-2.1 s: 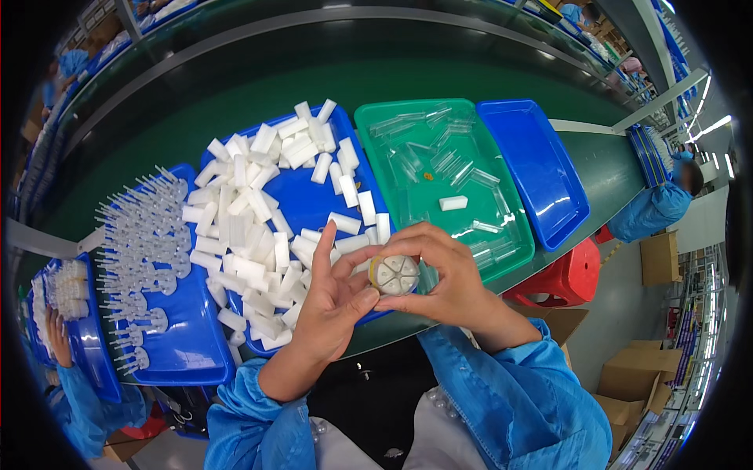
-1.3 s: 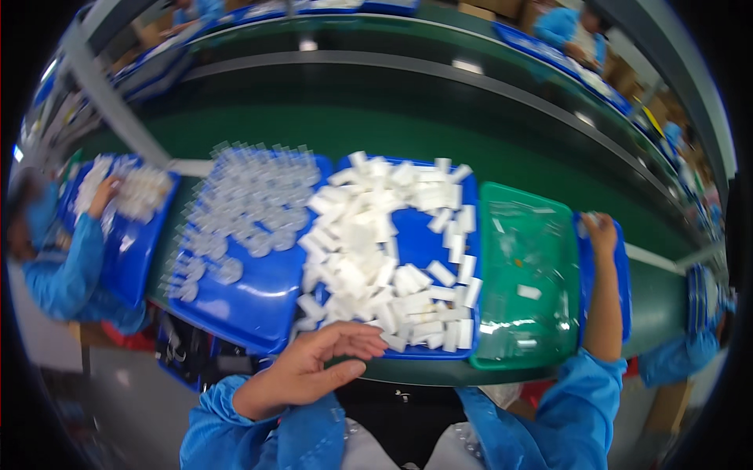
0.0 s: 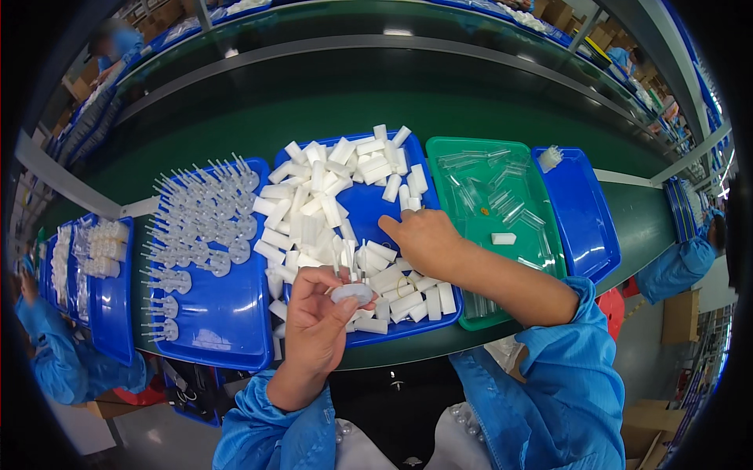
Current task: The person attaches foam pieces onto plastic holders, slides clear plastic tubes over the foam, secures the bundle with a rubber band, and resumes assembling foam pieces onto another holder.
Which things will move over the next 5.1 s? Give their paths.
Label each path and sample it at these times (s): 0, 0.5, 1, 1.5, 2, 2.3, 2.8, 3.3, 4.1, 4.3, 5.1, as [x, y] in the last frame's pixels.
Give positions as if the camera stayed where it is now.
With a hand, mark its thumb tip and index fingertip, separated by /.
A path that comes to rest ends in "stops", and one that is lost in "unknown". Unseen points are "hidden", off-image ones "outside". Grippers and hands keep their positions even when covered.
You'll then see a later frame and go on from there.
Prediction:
pronged plastic holder: [351, 291] [391, 322] [399, 327] [398, 319] [394, 309] [391, 314] [361, 300] [376, 306] [378, 313] [375, 309] [399, 313]
pair of white foam pieces: hidden [440, 253] [432, 268] [427, 283] [412, 291] [409, 295] [379, 281] [395, 288] hidden hidden hidden
left hand: [352, 301]/[334, 282] [390, 336]/[389, 319] [396, 340]/[398, 327] [394, 330]/[393, 314] [389, 319]/[384, 299] [389, 325]/[383, 306] [355, 310]/[349, 288] [368, 314]/[364, 293] [380, 325]/[374, 302] [376, 321]/[372, 299] [398, 330]/[410, 323]
right hand: [406, 242]/[393, 228] [438, 261]/[434, 233] [438, 263]/[441, 245] [439, 273]/[439, 259] [428, 285]/[424, 272] [424, 290]/[421, 274] [420, 240]/[403, 205] [404, 306]/[389, 276] [409, 221]/[411, 199] [400, 227]/[391, 213] [428, 249]/[410, 224]

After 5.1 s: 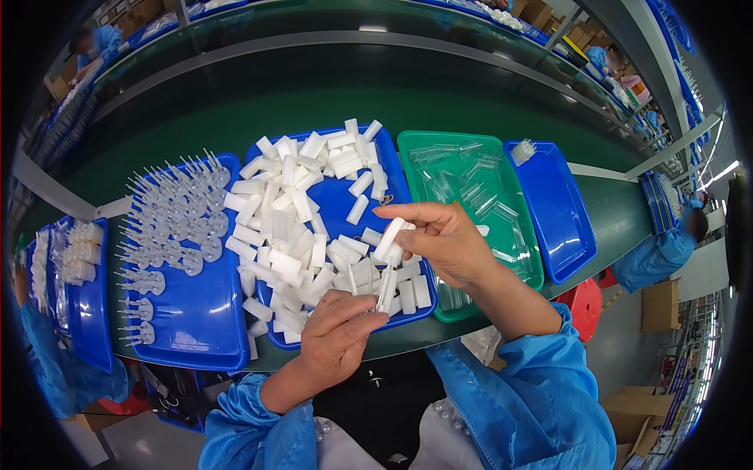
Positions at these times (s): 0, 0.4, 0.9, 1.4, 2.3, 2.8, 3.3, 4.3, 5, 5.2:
pronged plastic holder: [372, 307] [372, 308] [371, 313] [364, 310] [362, 305] [387, 310] [381, 311] [371, 318] [363, 314] [362, 313]
pair of white foam pieces: [393, 241] [395, 256] [388, 281] [375, 290] [372, 283] [401, 299] hidden hidden hidden hidden
pair of white foam pieces: hidden hidden hidden hidden [360, 217] [408, 242] [401, 259] [381, 306] [378, 297] [376, 296]
left hand: [371, 324]/[383, 316] [367, 326]/[386, 316] [370, 322]/[375, 310] [363, 321]/[355, 304] [363, 318]/[361, 305] [375, 334]/[397, 324] [370, 331]/[394, 320] [369, 326]/[362, 310] stops
right hand: [398, 241]/[379, 217] [398, 252]/[389, 232] [396, 272]/[380, 257] [384, 283]/[367, 263] [367, 234]/[362, 222] [409, 247]/[385, 213] [406, 256]/[383, 224] [392, 295]/[370, 272] [356, 187]/[352, 184] [354, 188]/[344, 183]

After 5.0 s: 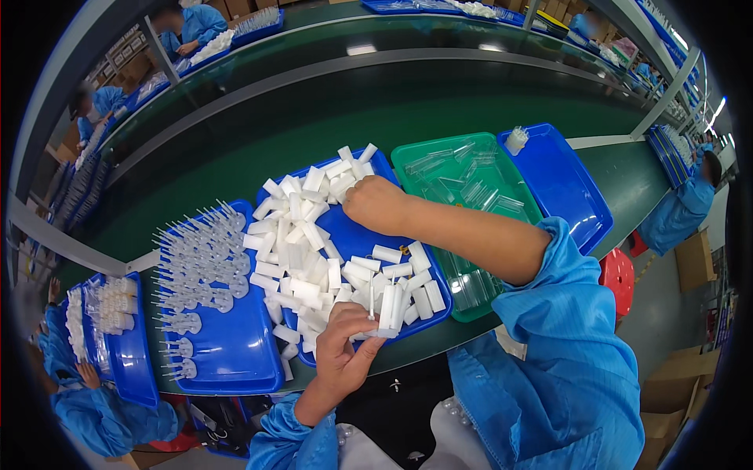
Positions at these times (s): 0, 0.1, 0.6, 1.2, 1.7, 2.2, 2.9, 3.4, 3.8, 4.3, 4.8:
pronged plastic holder: [379, 325] [377, 325] [387, 320] [393, 323] [389, 320] [384, 323] [384, 331] [381, 324] [389, 324] [394, 328] [394, 327]
pair of white foam pieces: [391, 308] [389, 308] [398, 305] [406, 309] hidden hidden hidden hidden hidden hidden hidden
pair of white foam pieces: hidden hidden [386, 246] [393, 265] [386, 289] [392, 307] [388, 310] [385, 303] [392, 304] [398, 308] [399, 307]
white foam piece: hidden hidden hidden hidden hidden hidden hidden [365, 215] [387, 224] hidden hidden
left hand: [385, 338]/[376, 324] [384, 338]/[375, 325] [390, 338]/[397, 326] [394, 343]/[405, 332] [392, 337]/[401, 326] [387, 330]/[371, 315] [386, 342]/[373, 333] [383, 336]/[373, 325] [389, 337]/[381, 326] [394, 342]/[387, 329] [395, 342]/[389, 329]
right hand: [362, 210]/[359, 207] [359, 211]/[350, 208] [386, 245]/[364, 235] [393, 262]/[373, 251] [397, 278]/[374, 268] [404, 302]/[386, 290] [373, 207]/[364, 207] [367, 218]/[349, 210] [384, 234]/[374, 220] [391, 253]/[378, 240] [384, 242]/[376, 235]

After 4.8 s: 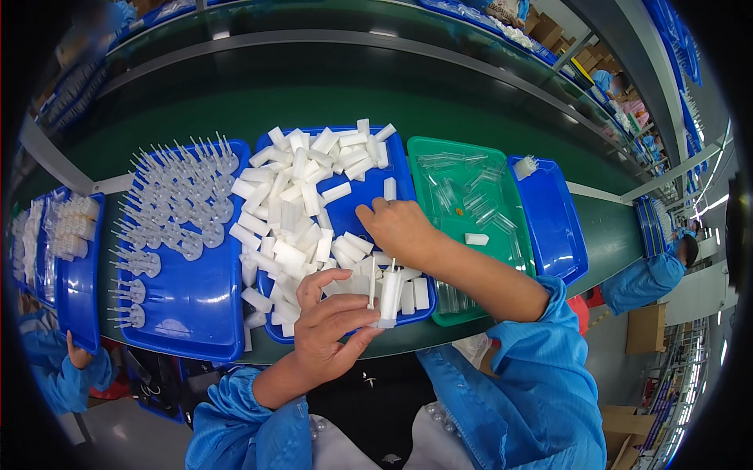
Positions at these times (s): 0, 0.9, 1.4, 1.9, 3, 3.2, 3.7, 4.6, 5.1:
pronged plastic holder: [381, 316] [382, 317] [382, 315] [380, 313] [395, 300] [403, 299] [390, 304] [374, 283] [376, 284]
pair of white foam pieces: hidden [379, 220] [393, 245] [390, 279] [405, 293] [409, 296] hidden hidden hidden
clear plastic tubes: hidden hidden hidden hidden hidden hidden hidden [462, 197] [426, 258]
left hand: [378, 331]/[377, 316] [377, 333]/[378, 319] [375, 332]/[385, 322] [373, 330]/[386, 323] [391, 322]/[385, 285] [396, 323]/[395, 288] [402, 316]/[393, 295] [387, 290]/[386, 271] [391, 295]/[387, 273]
right hand: [377, 226]/[371, 217] [379, 225]/[361, 213] [394, 248]/[373, 221] [398, 276]/[378, 259] [417, 300]/[414, 277] [418, 303]/[418, 279] [444, 291]/[441, 271] [464, 214]/[457, 190] [429, 271]/[434, 231]

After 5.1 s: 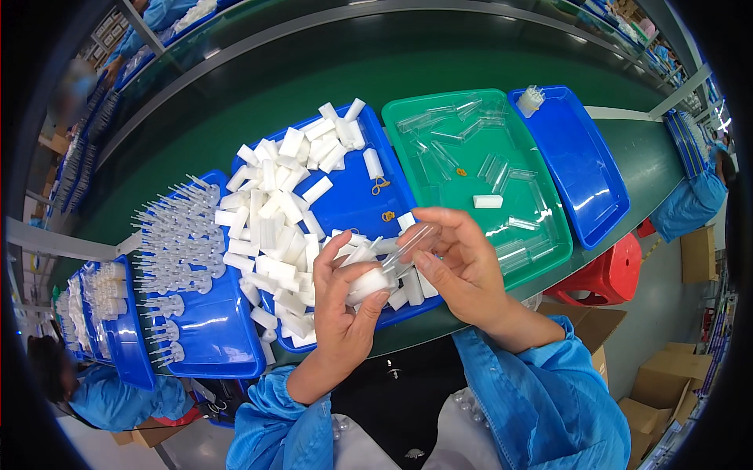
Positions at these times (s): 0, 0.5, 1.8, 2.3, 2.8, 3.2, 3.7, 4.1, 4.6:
pronged plastic holder: [367, 283] [364, 284] [370, 282] [372, 282] [365, 291] [381, 306] [382, 305] [370, 294] [372, 285]
clear plastic tubes: [411, 247] [405, 255] [403, 256] [400, 268] [386, 299] hidden hidden hidden hidden
left hand: [386, 292]/[377, 269] [384, 288]/[375, 267] [381, 283]/[376, 270] [382, 287]/[377, 266] [381, 384]/[332, 261] [398, 322]/[385, 281] [391, 313]/[384, 292] [383, 300]/[377, 285] [385, 292]/[382, 271]
right hand: [417, 262]/[413, 213] [416, 266]/[409, 234] [416, 262]/[414, 232] [411, 276]/[411, 255] [393, 310]/[390, 289] [412, 330]/[412, 315] [464, 228]/[463, 215] [490, 178]/[479, 167] [446, 242]/[433, 195]

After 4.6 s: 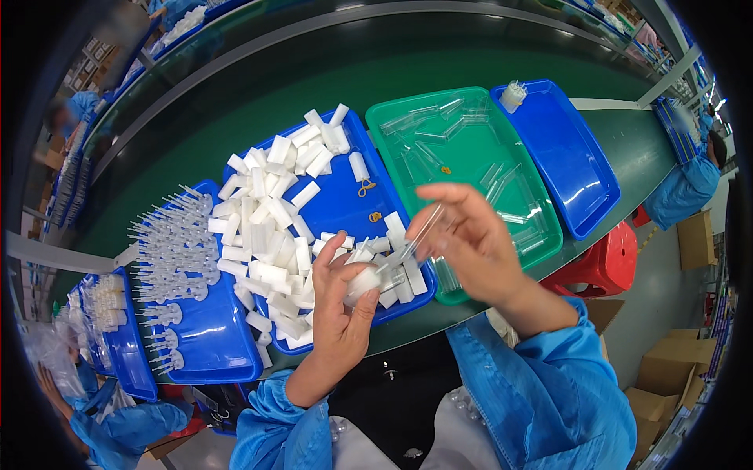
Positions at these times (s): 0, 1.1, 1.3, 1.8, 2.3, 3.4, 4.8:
pronged plastic holder: [362, 283] [355, 282] [356, 283] [360, 281] [364, 282] [386, 294] [364, 292]
clear plastic tubes: [421, 235] [399, 258] [398, 258] [394, 258] [386, 272] hidden hidden
left hand: [376, 290]/[372, 269] [367, 282]/[364, 266] [366, 281]/[366, 268] [375, 284]/[366, 266] [376, 296]/[359, 255] [396, 308]/[388, 276] [382, 293]/[367, 281]
right hand: [432, 237]/[418, 192] [404, 271]/[395, 245] unknown

